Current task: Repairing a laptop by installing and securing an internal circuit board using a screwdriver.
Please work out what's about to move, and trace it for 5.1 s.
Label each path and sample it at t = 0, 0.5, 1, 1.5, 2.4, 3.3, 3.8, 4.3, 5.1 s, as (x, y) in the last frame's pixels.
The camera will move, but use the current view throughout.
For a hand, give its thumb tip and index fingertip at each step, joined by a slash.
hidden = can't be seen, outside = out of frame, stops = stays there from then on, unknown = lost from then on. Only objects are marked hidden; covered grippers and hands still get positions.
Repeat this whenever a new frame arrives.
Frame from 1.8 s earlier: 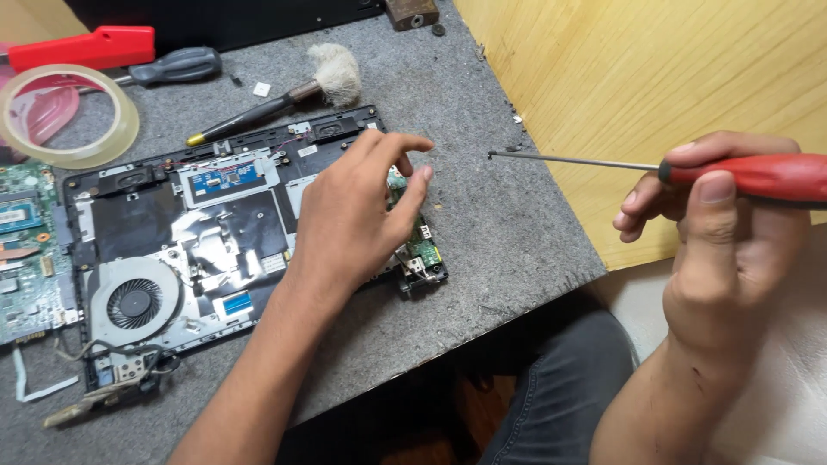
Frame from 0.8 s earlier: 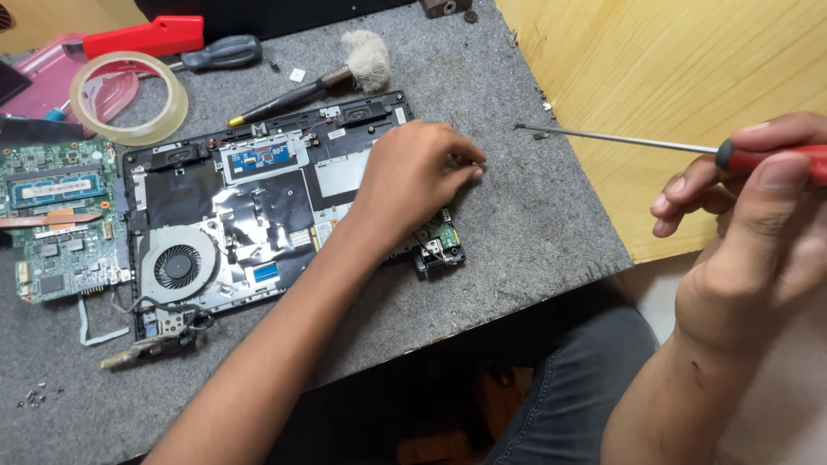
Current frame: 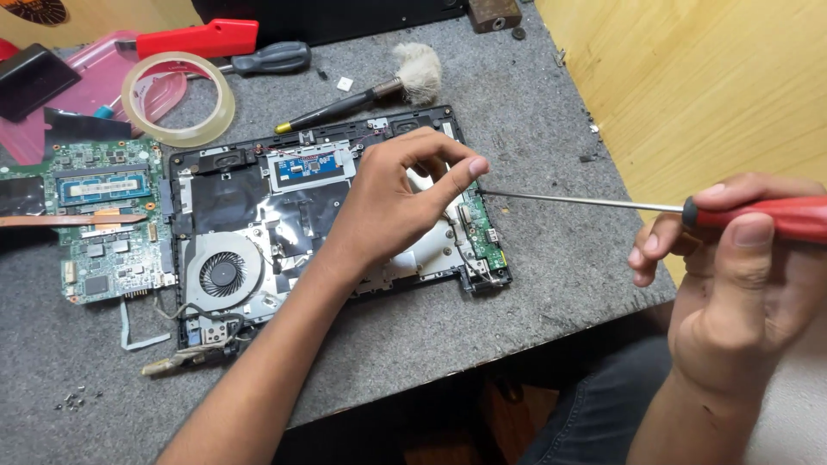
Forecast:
red-handled long screwdriver: (704, 213) (739, 211) (736, 219) (740, 215) (727, 207) (768, 225) (769, 220) (764, 223) (758, 220)
left hand: (484, 166)/(482, 172) (489, 203)/(489, 195) (479, 198)/(487, 186) (480, 195)/(483, 189) (476, 188)/(476, 185) (483, 180)/(488, 173) (481, 184)/(488, 174) (485, 184)/(490, 178) (486, 185)/(488, 181)
right hand: (756, 221)/(714, 208) (803, 216)/(749, 204) (803, 220)/(752, 214) (810, 221)/(753, 212) (782, 205)/(734, 202) outside/(778, 222) outside/(784, 214) (826, 236)/(776, 218) (816, 233)/(773, 214)

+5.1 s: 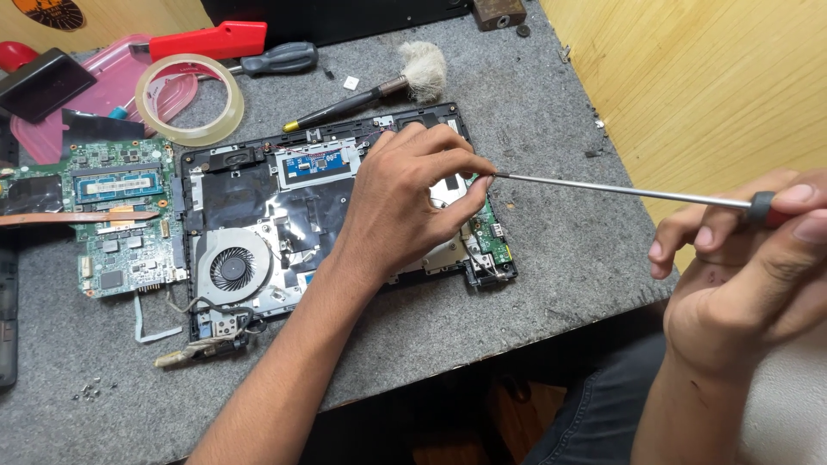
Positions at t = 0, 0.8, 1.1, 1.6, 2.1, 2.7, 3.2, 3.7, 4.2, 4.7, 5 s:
red-handled long screwdriver: (761, 208) (701, 226) (751, 218) (755, 211) (717, 203) (715, 197) (701, 196) (704, 153) (629, 54) (661, 70) (635, 78)
left hand: (488, 179)/(490, 175) (480, 186)/(481, 181) (489, 189)/(491, 182) (490, 186)/(494, 185) (482, 188)/(486, 183) (477, 179)/(474, 175) (473, 176)/(475, 171) (466, 162)/(468, 158) (442, 152)/(443, 142) (456, 163)/(454, 154) (474, 190)/(462, 175)
right hand: (819, 219)/(777, 202) (741, 240)/(720, 223) (817, 236)/(763, 221) (816, 222)/(769, 209) (766, 205)/(733, 198) (738, 188)/(751, 183) (725, 185)/(745, 180) (740, 139)/(734, 128) (596, 42)/(617, 42) (682, 29)/(689, 36) (645, 36)/(670, 39)

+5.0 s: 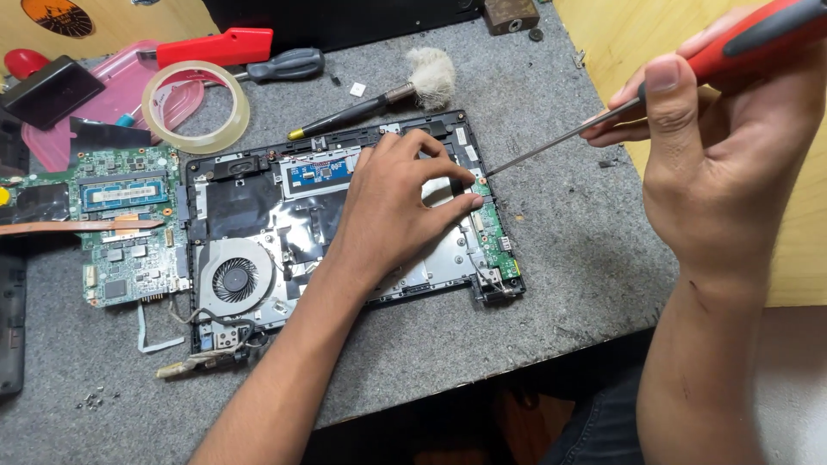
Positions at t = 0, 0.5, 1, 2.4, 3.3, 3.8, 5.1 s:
red-handled long screwdriver: (653, 93) (638, 101) (641, 100) (649, 105) (641, 114) stops
left hand: (481, 202)/(469, 186) (481, 202)/(470, 187) (480, 203)/(482, 179) (470, 189)/(471, 187) (463, 181)/(467, 182) (466, 182)/(467, 175) (476, 195)/(476, 188)
right hand: (665, 49)/(692, 52) (641, 55)/(681, 56) (653, 60)/(681, 55) (662, 71)/(688, 65) (645, 81)/(700, 64) (674, 76)/(686, 70) (663, 67)/(671, 73)

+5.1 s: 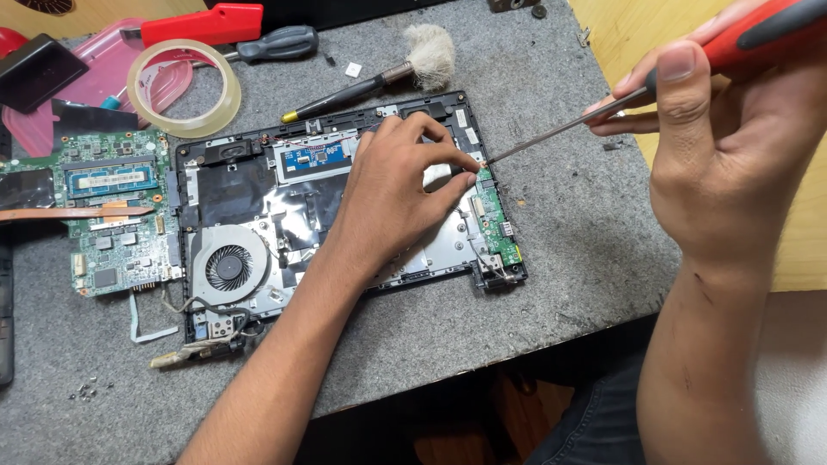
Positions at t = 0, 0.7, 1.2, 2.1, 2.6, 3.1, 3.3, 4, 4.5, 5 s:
red-handled long screwdriver: (656, 85) (649, 84) (561, 11) (527, 51) (525, 52) (534, 77) (535, 70) (534, 61) (521, 44) (531, 65)
right hand: (678, 37)/(685, 45) (667, 39)/(682, 44) (520, 2)/(565, 4) (504, 15)/outside (506, 48)/outside (528, 22)/(565, 16) (533, 36)/outside (546, 41)/(590, 10) (508, 36)/outside (532, 59)/(533, 0)

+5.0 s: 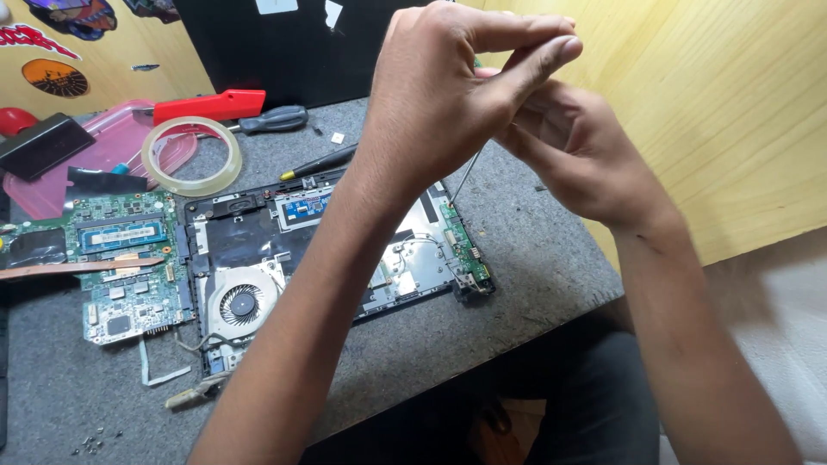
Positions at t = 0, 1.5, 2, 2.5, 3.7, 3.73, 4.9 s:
red-handled long screwdriver: (490, 132) (497, 114) (514, 112) (505, 90) (504, 105) (519, 98) (653, 136)
left hand: (585, 48)/(579, 33) (550, 59)/(548, 39) unknown
right hand: (488, 128)/(483, 94) (459, 117)/(475, 96) (501, 122)/(487, 107) (491, 109)/(481, 102) (491, 123)/(483, 97) (500, 127)/(492, 90) (662, 122)/(661, 120)

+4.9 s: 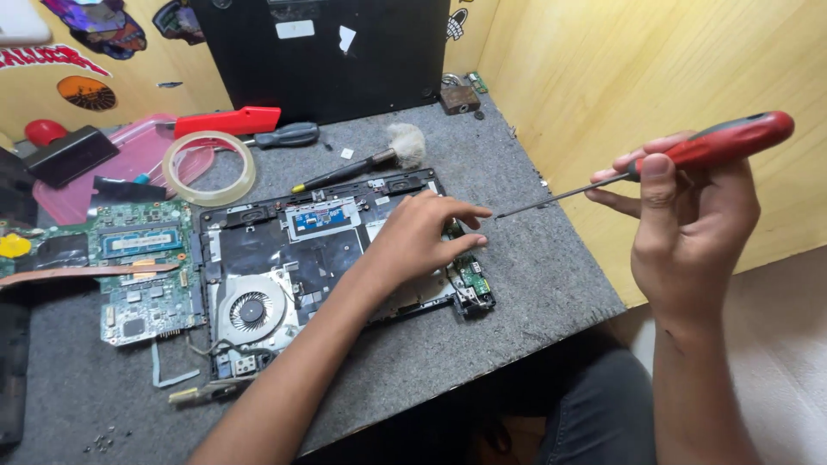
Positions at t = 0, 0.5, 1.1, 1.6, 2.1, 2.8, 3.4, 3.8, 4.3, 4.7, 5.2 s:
red-handled long screwdriver: (643, 168) (632, 177) (657, 182) (628, 185) (618, 189) (611, 190) (602, 189) (608, 188) (593, 201) (564, 200) (569, 198)
left hand: (485, 244)/(492, 217) (490, 237)/(488, 238) (476, 228)/(479, 206) (476, 234)/(484, 209) (468, 231)/(488, 201) (469, 241)/(485, 207) (468, 236)/(484, 205) (471, 242)/(483, 198) (460, 259)/(463, 206) (459, 260)/(463, 207) (457, 267)/(462, 217)
right hand: (651, 156)/(650, 154) (645, 160)/(641, 162) (675, 165)/(671, 166) (641, 170)/(638, 170) (630, 175)/(628, 175) (617, 178)/(618, 179) (601, 174)/(604, 172) (615, 170)/(617, 172) (594, 178)/(593, 191) (561, 182)/(563, 188) (565, 175)/(566, 188)

